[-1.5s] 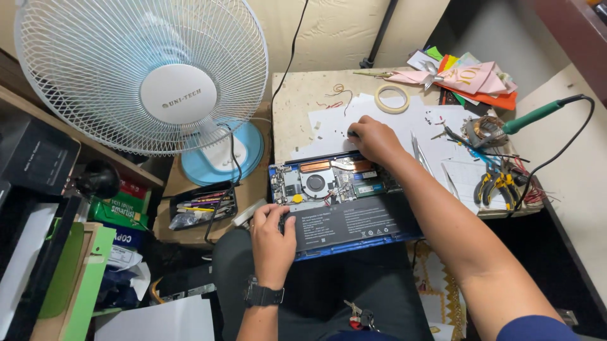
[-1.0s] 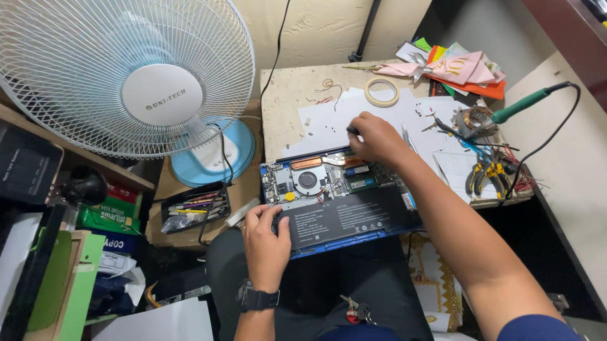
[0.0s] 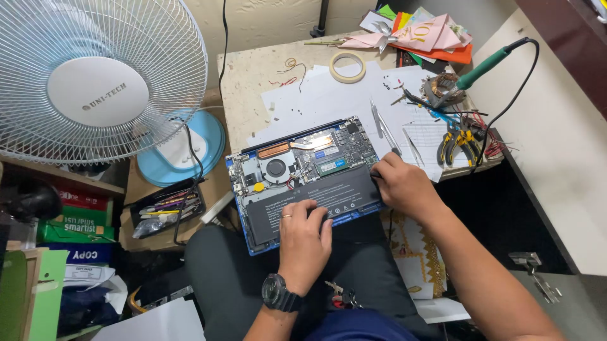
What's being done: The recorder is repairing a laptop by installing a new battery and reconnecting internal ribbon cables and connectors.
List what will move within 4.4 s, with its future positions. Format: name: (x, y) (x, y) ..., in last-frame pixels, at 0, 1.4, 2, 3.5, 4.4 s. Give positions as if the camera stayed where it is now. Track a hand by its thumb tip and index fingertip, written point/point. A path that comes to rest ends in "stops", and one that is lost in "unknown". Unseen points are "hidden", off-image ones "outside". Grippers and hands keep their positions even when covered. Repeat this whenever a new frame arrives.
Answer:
black precision screwdriver: (377, 174) (391, 180) (397, 147) (389, 149) (381, 155)
left hand: (329, 223)/(325, 212) (352, 198)/(352, 189) (367, 179)/(377, 166) (369, 175)/(373, 162) (374, 173)/(371, 172)
right hand: (375, 178)/(375, 173) (387, 185)/(382, 169) (394, 149)/(398, 126) (389, 152)/(388, 126) (382, 157)/(381, 132)

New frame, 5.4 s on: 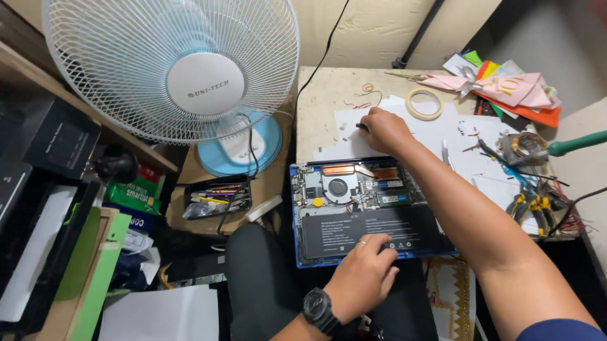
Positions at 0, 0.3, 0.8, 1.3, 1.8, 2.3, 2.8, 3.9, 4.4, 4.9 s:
black precision screwdriver: (361, 126) (365, 125) (450, 242) (428, 258) (420, 263) (420, 261) (421, 270) (434, 269) (441, 266) (433, 264)
left hand: (395, 272)/(393, 259) (375, 272)/(377, 254) (386, 273)/(392, 252) (397, 268)/(406, 249) (397, 268)/(406, 251) (397, 271)/(407, 253) (399, 272)/(408, 253) (418, 266)/(424, 255) stops
right hand: (361, 132)/(364, 130) (366, 134)/(369, 132) (437, 240)/(437, 236) (427, 262)/(429, 255) (424, 270)/(423, 256) (426, 272)/(426, 264) (429, 276)/(427, 267) (429, 268)/(427, 258) stops

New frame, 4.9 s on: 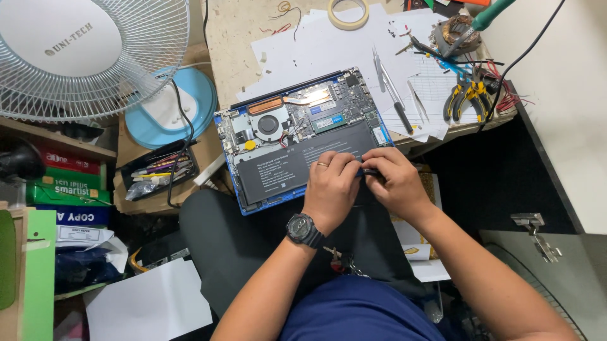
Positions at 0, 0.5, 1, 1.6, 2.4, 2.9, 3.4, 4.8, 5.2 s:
black precision screwdriver: (372, 171) (405, 145) (394, 145) (389, 136) (362, 139) (351, 151) (350, 152) (371, 166) (370, 166)
left hand: (357, 177)/(359, 164) (341, 179)/(350, 163) (339, 177)/(347, 166) (334, 164)/(342, 155) (324, 167)/(332, 150) (337, 169)/(332, 151) (338, 164)/(333, 156) (344, 156)/(338, 148) (343, 156)/(339, 150)
right hand: (369, 174)/(367, 165) (391, 148)/(391, 147) (380, 149)/(386, 144) (376, 138)/(376, 134) (354, 143)/(353, 136) (348, 156)/(347, 147) (348, 156)/(347, 149) (356, 171)/(347, 152) (355, 171)/(347, 153)

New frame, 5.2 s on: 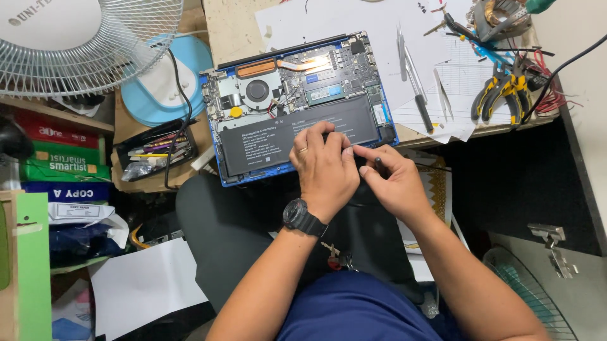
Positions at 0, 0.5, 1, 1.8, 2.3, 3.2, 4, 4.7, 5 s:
black precision screwdriver: (379, 166) (421, 133) (400, 129) (389, 128) (378, 129) (358, 144) (359, 147) (364, 143) (366, 142)
right hand: (363, 169)/(354, 149) (434, 127)/(416, 116) (380, 136)/(392, 123) (369, 137)/(379, 125) (362, 140)/(368, 123) (358, 152)/(349, 117) (363, 141)/(359, 115) stops

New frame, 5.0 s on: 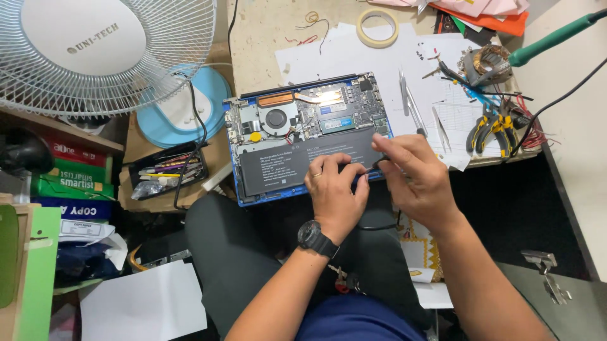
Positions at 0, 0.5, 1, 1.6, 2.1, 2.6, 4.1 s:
black precision screwdriver: (381, 162) (380, 165) (377, 165) (379, 164) (407, 147) (337, 71) (343, 72)
right hand: (379, 165)/(376, 138) (381, 168)/(378, 140) (381, 169)/(380, 140) (376, 166)/(379, 144) (391, 149)/(399, 130) (330, 76)/(329, 72) (342, 77)/(339, 70)

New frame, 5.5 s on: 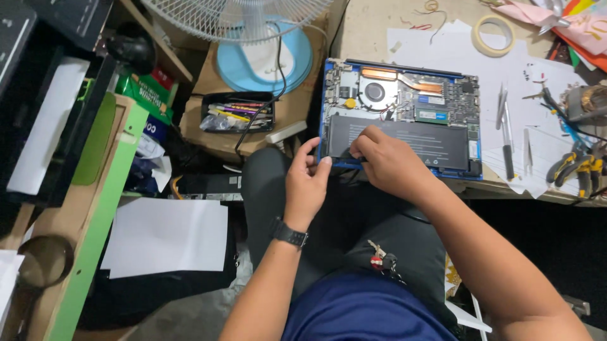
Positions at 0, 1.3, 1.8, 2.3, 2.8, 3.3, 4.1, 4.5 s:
black precision screwdriver: (353, 151) (341, 155) (345, 160) (346, 159) hidden hidden (342, 168) (345, 168)
right hand: (364, 160)/(358, 152) (350, 161)/(350, 153) (354, 166)/(349, 154) (355, 162)/(347, 153) (350, 161)/(347, 154) (346, 162)/(347, 155) (355, 179)/(339, 164) (355, 174)/(339, 162)

